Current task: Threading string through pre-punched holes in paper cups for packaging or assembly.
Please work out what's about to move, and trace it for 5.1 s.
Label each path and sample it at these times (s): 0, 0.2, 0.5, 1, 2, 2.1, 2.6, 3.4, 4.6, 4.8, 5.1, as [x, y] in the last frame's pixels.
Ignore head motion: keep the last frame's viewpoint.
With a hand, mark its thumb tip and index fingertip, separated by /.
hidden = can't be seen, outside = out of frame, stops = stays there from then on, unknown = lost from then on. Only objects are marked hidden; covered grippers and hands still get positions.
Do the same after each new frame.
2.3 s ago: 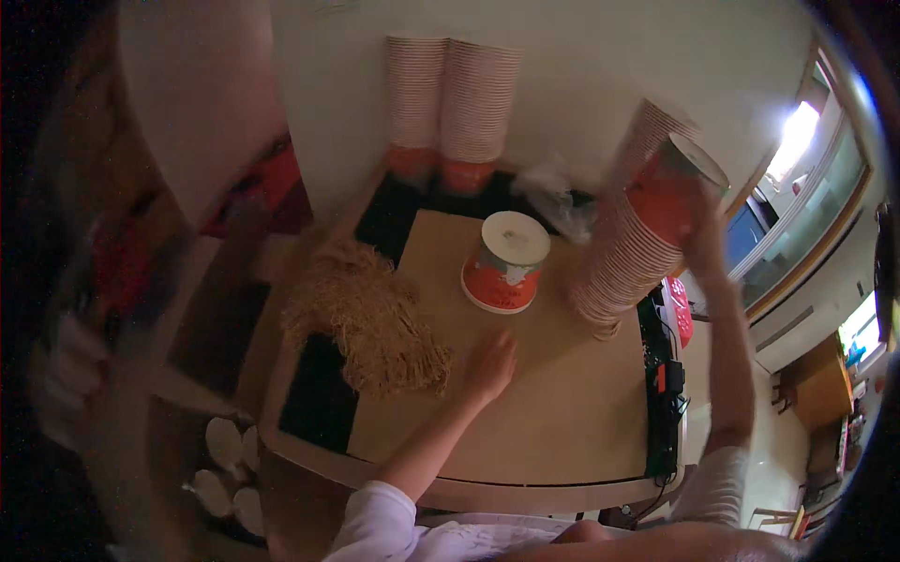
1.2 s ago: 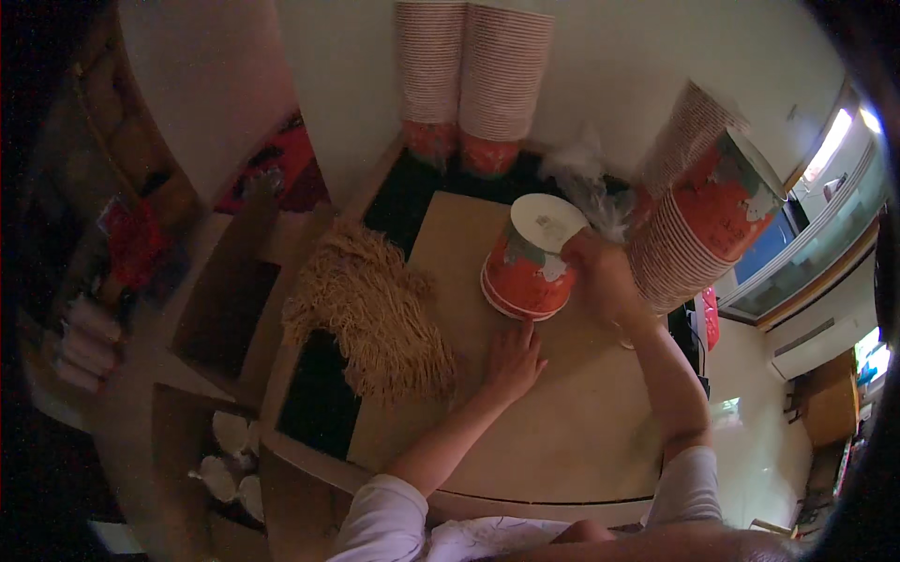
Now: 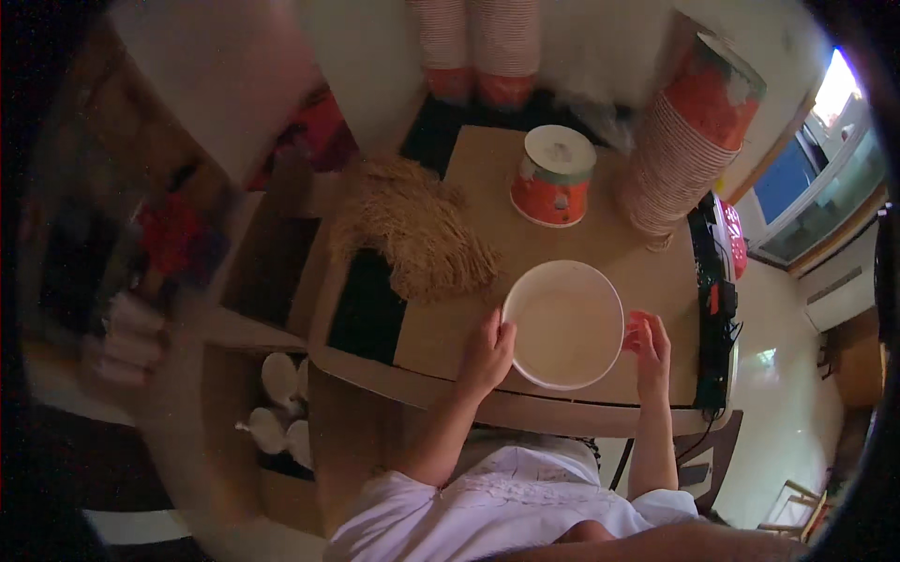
orange paper cup with white inside: [562, 325] [574, 319] [574, 319] [574, 319] [574, 319] [574, 319] [574, 319] [574, 319] [589, 330] stops
piece of tan twine: hidden hidden hidden hidden [578, 394] [578, 394] [605, 359] [573, 412] stops
left hand: [510, 321]/[510, 317] [500, 303]/[504, 299] [443, 272]/[436, 272] [441, 271]/[435, 271] [549, 443]/[544, 437] [549, 447]/[543, 441] [544, 460]/[539, 457] [560, 306]/[555, 296] [550, 281]/[566, 268] [552, 284]/[568, 274] [552, 285]/[568, 277]
right hand: [639, 323]/[630, 317] [627, 314]/[633, 295] [626, 314]/[637, 291] [661, 332]/[669, 318] [675, 306]/[659, 321] [686, 298]/[671, 312] [683, 255]/[673, 263] [638, 280]/[620, 298] [573, 291]/[564, 295] stops

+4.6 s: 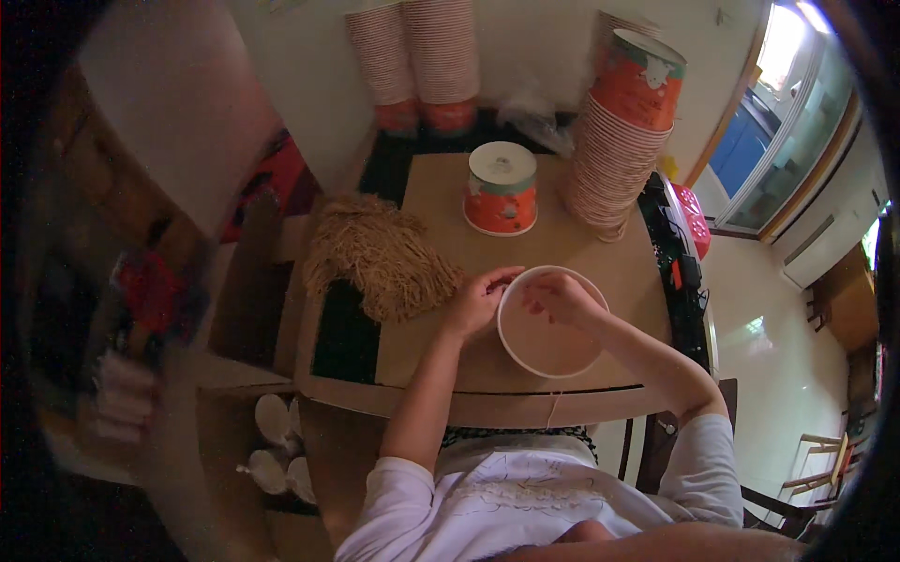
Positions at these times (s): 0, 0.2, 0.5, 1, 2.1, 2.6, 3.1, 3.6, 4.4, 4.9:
orange paper cup with white inside: [551, 323] [554, 324] [554, 324] [557, 324] [568, 315] [564, 340] [554, 354] [569, 341] [563, 334] [559, 340]
piece of tan twine: [554, 403] [556, 403] [558, 403] [560, 403] [503, 326] [526, 285] [539, 282] [543, 277] [533, 276] [529, 287]
left hand: [507, 285]/[520, 271] [509, 287]/[524, 275] [510, 288]/[523, 278] [509, 289]/[522, 280] [508, 279]/[513, 277] [518, 284]/[524, 283] [533, 283]/[530, 281] [540, 292]/[533, 295] [531, 286]/[520, 288] [523, 300]/[525, 286]
right hand: [530, 291]/[523, 296] [530, 294]/[523, 295] [529, 295]/[522, 295] [528, 291]/[522, 293] [494, 371]/[471, 359] [535, 275]/[535, 275] [543, 282]/[543, 282] [553, 246]/[551, 233] [550, 270]/[553, 270] [536, 278]/[532, 276]

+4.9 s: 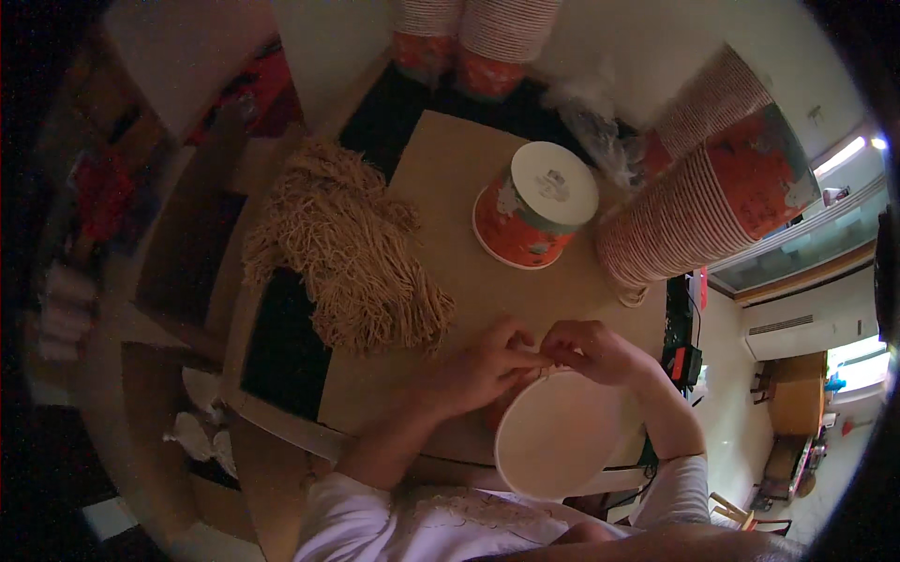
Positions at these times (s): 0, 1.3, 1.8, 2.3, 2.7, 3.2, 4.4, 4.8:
left hand: [531, 378]/[539, 363] [531, 358]/[538, 359] [533, 365]/[530, 358] [529, 361]/[529, 348] [518, 357]/[518, 350] [522, 374]/[527, 350] [523, 353]/[522, 345] [530, 339]/[528, 339]
right hand: [555, 356]/[550, 351] [558, 381]/[553, 361] [555, 362]/[548, 353] [545, 359]/[547, 354] [544, 353]/[546, 350] [542, 368]/[541, 368] [545, 361]/[544, 364] [548, 346]/[547, 338]

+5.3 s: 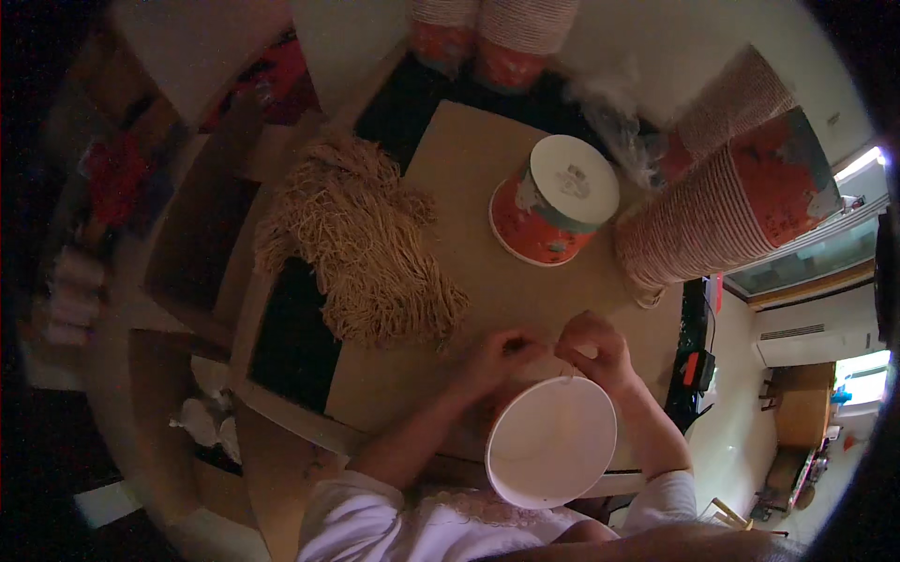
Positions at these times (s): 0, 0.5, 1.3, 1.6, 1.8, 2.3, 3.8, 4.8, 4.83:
orange paper cup with white inside: [550, 440] [541, 447] [543, 452] [547, 439] [562, 416] [545, 439] [545, 439] [540, 429] [540, 429]
piece of tan twine: [565, 368] [554, 368] [564, 384] [580, 366] [595, 407] [590, 466] [543, 447] [497, 401] [497, 400]
left hand: [540, 348]/[543, 345] [529, 335]/[527, 335] [532, 336]/[530, 335] [548, 361]/[546, 357] [565, 419]/[565, 415] [580, 489]/[587, 484] [468, 405]/[479, 394] [471, 404]/[487, 386] [471, 404]/[487, 386]
right hand: [559, 353]/[565, 348] [563, 382]/[567, 377] [583, 392]/[584, 384] [601, 401]/[600, 397] [609, 420]/[606, 416] [607, 452]/[597, 447] [547, 438]/[540, 434] [511, 412]/[513, 400] [511, 412]/[513, 399]

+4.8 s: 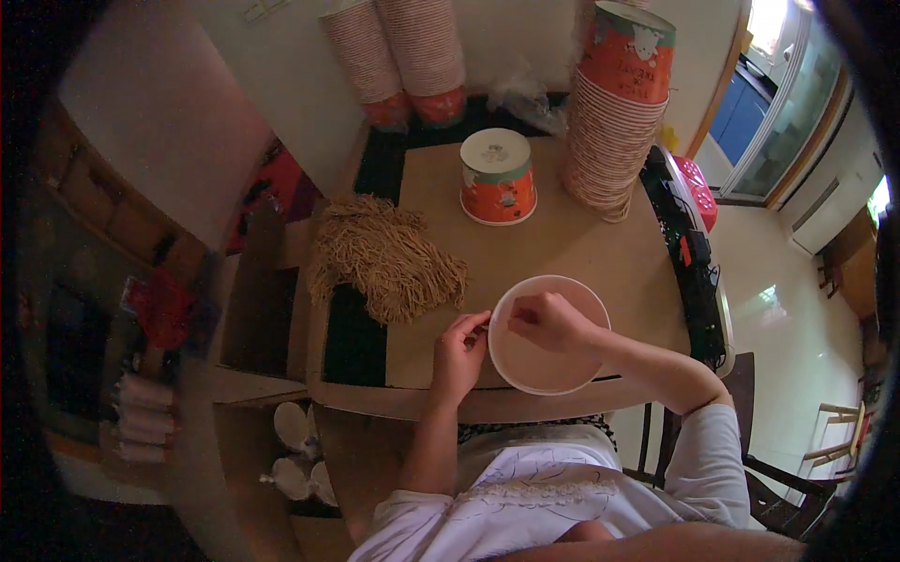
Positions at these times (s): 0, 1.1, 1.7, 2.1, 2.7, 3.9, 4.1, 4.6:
orange paper cup with white inside: [548, 336] [566, 330] [588, 314] [589, 324] [584, 324] [578, 356] [578, 353] [577, 347]
piece of tan twine: [501, 322] [509, 313] [527, 319] [541, 320] [545, 270] [548, 299] [546, 296] [543, 293]
left hand: [483, 333]/[488, 313] [501, 320]/[502, 314] [519, 296]/[523, 297] [526, 293]/[530, 290] [540, 259]/[539, 257] [548, 294]/[543, 299] [543, 295]/[538, 299] [541, 290]/[535, 294]
right hand: [514, 325]/[514, 318] [524, 319]/[524, 311] [512, 367]/[500, 352] [525, 304]/[524, 299] [546, 265]/[549, 266] [552, 278]/[547, 272] [552, 278]/[553, 278] [551, 269]/[550, 268]

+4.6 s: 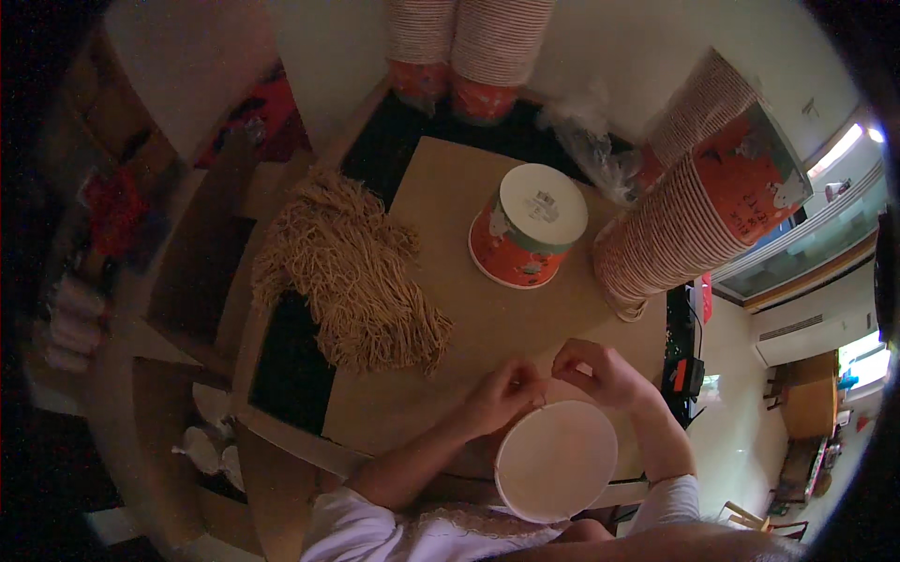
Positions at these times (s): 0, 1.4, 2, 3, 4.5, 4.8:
left hand: [539, 389]/[531, 390] [538, 386]/[540, 384] [532, 372]/[539, 376] [523, 376]/[535, 374] [518, 373]/[518, 368] [517, 369]/[520, 366]
right hand: [562, 375]/[561, 372] [555, 381]/[554, 376] [551, 390]/[553, 381] [552, 392]/[545, 378] [546, 375]/[545, 375] [538, 387]/[539, 385]

